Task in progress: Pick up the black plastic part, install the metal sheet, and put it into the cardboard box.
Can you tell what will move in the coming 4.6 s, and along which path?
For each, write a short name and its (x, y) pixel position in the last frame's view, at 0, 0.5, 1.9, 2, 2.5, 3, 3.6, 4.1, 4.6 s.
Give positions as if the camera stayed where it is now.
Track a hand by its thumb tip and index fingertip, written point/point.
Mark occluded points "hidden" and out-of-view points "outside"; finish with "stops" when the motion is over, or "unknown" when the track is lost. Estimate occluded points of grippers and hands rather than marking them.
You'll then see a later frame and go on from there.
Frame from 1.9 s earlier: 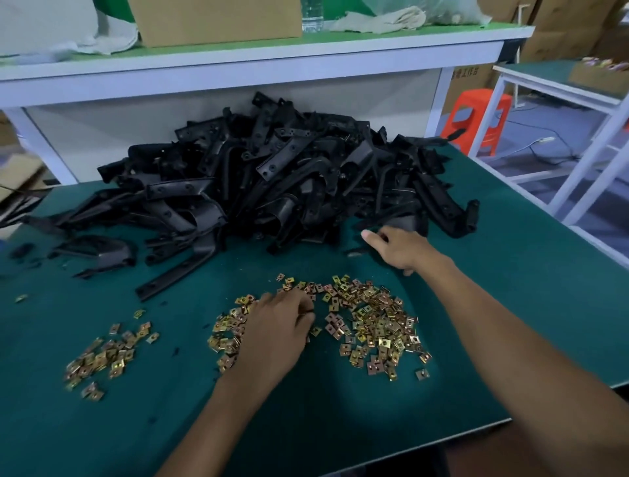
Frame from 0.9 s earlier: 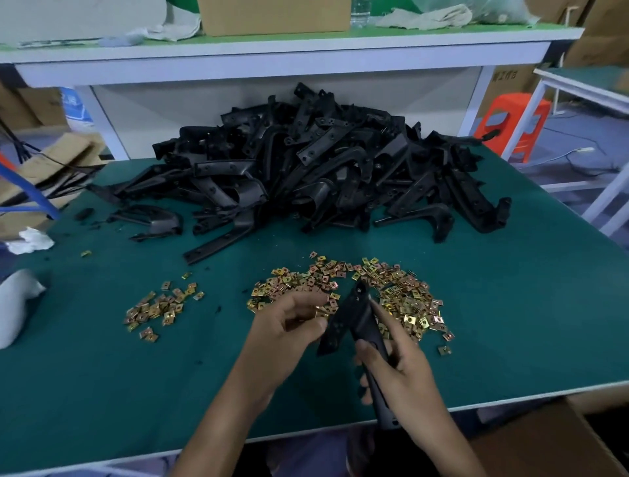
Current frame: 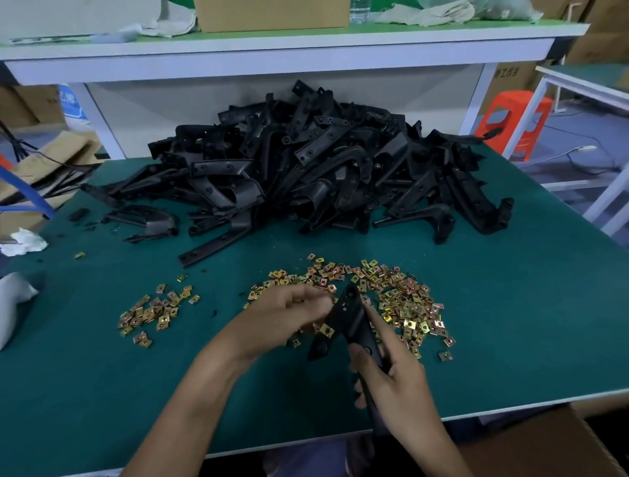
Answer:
black plastic bracket: (362, 339) (363, 330) (403, 327) (403, 326) (376, 328) (369, 337) (360, 337) (369, 335) outside
small brass metal clip: (326, 330) (329, 324) (365, 304) (364, 305) (340, 312) (335, 323) (326, 332) (461, 358) outside
small brass metal clip: hidden hidden hidden hidden (329, 288) (334, 293) (329, 289) (344, 294) outside
left hand: (327, 303)/(335, 300) (311, 247)/(313, 249) (344, 296)/(342, 282) (346, 297)/(347, 285) (329, 294)/(328, 291) (330, 293)/(334, 290) (330, 299)/(330, 293) (358, 308)/(344, 288) (473, 374)/(490, 347)
right hand: (355, 347)/(366, 300) (358, 340)/(373, 294) (403, 334)/(399, 314) (403, 336)/(401, 315) (377, 337)/(375, 313) (371, 343)/(366, 320) (365, 345)/(361, 319) (367, 344)/(374, 314) (577, 463)/(560, 440)

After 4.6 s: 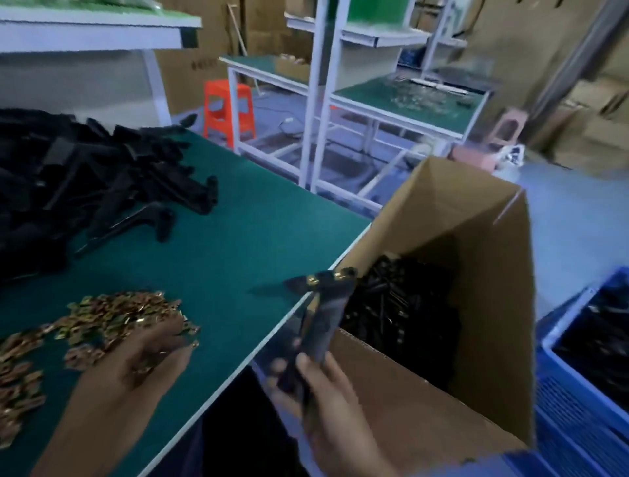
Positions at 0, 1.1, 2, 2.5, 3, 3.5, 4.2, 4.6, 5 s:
black plastic bracket: hidden (174, 218) (247, 291) (210, 313) (61, 366) (46, 378) (97, 348) (121, 330) (108, 338)
small brass metal clip: hidden hidden hidden hidden outside outside (78, 330) (108, 301) (87, 317)
left hand: (187, 357)/(191, 324) (14, 424)/(20, 397) (206, 365)/(206, 343) (88, 347)/(91, 346) outside outside outside/(34, 357) (104, 334)/(89, 323) (36, 338)/(54, 332)
right hand: (289, 359)/(284, 349) (198, 213)/(187, 205) (243, 304)/(242, 309) (207, 331)/(209, 333) (74, 395)/(75, 364) (68, 411)/(58, 367) (90, 378)/(98, 344) (106, 356)/(118, 333) (101, 366)/(104, 336)

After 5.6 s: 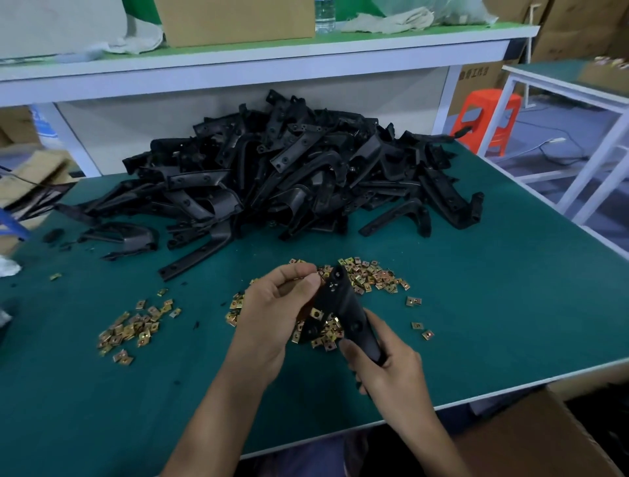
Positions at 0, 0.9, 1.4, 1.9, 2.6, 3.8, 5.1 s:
black plastic bracket: (352, 317) (351, 316) (335, 318) (339, 318) (343, 330) hidden hidden
black plastic bracket: (402, 209) (402, 209) (402, 209) (402, 209) (402, 209) (402, 209) (451, 271)
small brass metal clip: (319, 274) (322, 282) (306, 294) (306, 289) (323, 283) hidden hidden
left hand: (317, 280)/(319, 271) (319, 283)/(317, 281) (307, 302)/(303, 291) (324, 299)/(307, 296) (337, 292)/(326, 276) (394, 348)/(385, 329) (405, 325)/(411, 321)
right hand: (347, 344)/(347, 318) (341, 345)/(349, 308) (333, 344)/(339, 306) (329, 345)/(346, 304) (340, 374)/(339, 366) outside (451, 288)/(458, 262)

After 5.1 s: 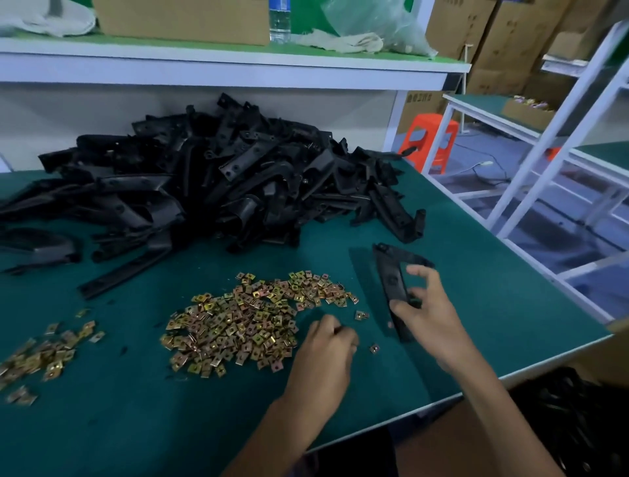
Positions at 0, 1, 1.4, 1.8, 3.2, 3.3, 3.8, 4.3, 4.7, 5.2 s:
black plastic bracket: (394, 283) (291, 338) (285, 342) (285, 343) (374, 345) (376, 341) (321, 335) (286, 345) (280, 348) (288, 342)
small brass metal clip: hidden (195, 345) (215, 345) (227, 354) hidden hidden (301, 334) (247, 363) (241, 370) (369, 373)
small brass metal clip: hidden hidden hidden hidden hidden hidden (289, 303) (243, 314) (245, 324) (245, 324)
left hand: (351, 340)/(356, 336) (194, 350)/(208, 349) (222, 357)/(224, 331) (227, 357)/(223, 346) (370, 346)/(372, 358) (368, 348)/(364, 359) (292, 311)/(294, 297) (244, 314)/(262, 326) (248, 323)/(252, 336) (267, 320)/(238, 347)
right hand: (393, 301)/(400, 276) (296, 354)/(296, 351) (291, 356)/(292, 351) (288, 357)/(291, 353) (383, 352)/(365, 345) (383, 354)/(365, 345) (332, 344)/(324, 352) (294, 353)/(297, 361) (286, 356)/(290, 358) (295, 356)/(298, 356)

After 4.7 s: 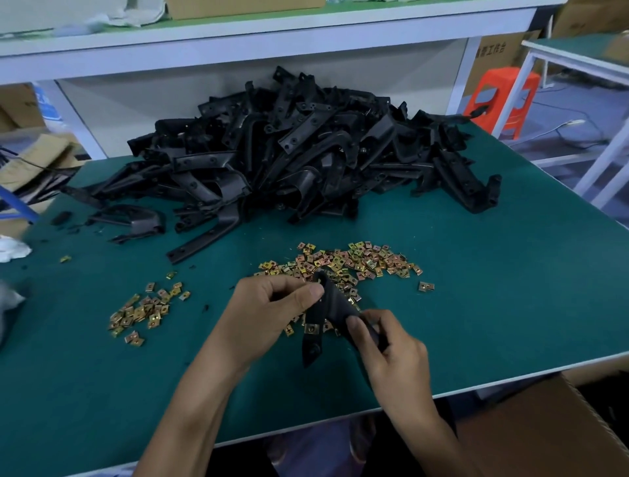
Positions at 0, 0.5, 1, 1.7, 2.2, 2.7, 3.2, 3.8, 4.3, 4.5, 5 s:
black plastic bracket: (344, 315) (353, 310) (620, 432) hidden hidden hidden hidden hidden hidden hidden hidden
black plastic bracket: hidden hidden hidden hidden (331, 154) (396, 148) (423, 278) (396, 282) (377, 292) (375, 293) (371, 294)
small brass metal clip: (312, 329) (440, 342) (594, 357) hidden hidden hidden hidden hidden hidden hidden hidden
small brass metal clip: (316, 285) (316, 286) outside hidden hidden hidden hidden hidden hidden hidden hidden
small brass metal clip: hidden hidden hidden hidden hidden hidden hidden (333, 260) (330, 277) (330, 281) (328, 288)
left hand: (320, 285)/(323, 297) (336, 284)/(310, 308) (544, 356)/(518, 307) (358, 313)/(369, 296) (335, 317)/(344, 300) (308, 308)/(318, 302) (346, 268)/(348, 264) (327, 262)/(344, 260) (322, 279)/(333, 270) (329, 285)/(335, 268) (328, 291)/(326, 285)
right hand: (354, 319)/(357, 323) (363, 320)/(364, 321) (576, 456)/(572, 449) (427, 225)/(426, 220) (314, 173)/(344, 150) (385, 183)/(398, 165) (410, 291)/(416, 273) (383, 306)/(394, 285) (369, 318)/(378, 292) (369, 318)/(376, 293) (362, 320)/(371, 287)

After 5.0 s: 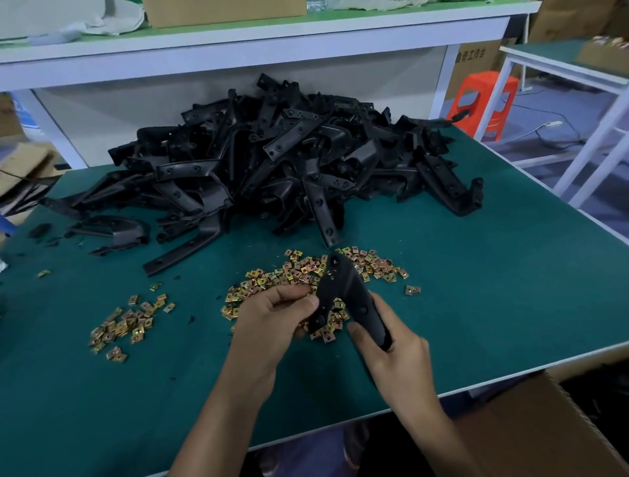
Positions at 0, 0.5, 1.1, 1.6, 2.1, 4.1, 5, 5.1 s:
black plastic bracket: (358, 300) (431, 293) (422, 285) (419, 286) (375, 297) hidden hidden hidden
black plastic bracket: (318, 205) (318, 205) (318, 205) (318, 205) (318, 205) (318, 205) (414, 248) (403, 273)
small brass metal clip: (314, 296) (417, 270) (399, 263) (398, 264) (335, 292) hidden hidden hidden
left hand: (315, 299)/(312, 293) (366, 263)/(384, 265) (354, 280)/(354, 275) (373, 286)/(366, 278) (328, 266)/(336, 256) unknown
right hand: (350, 327)/(358, 294) (413, 310)/(421, 305) (409, 302)/(413, 304) (405, 303)/(409, 306) (370, 319)/(373, 307) unknown

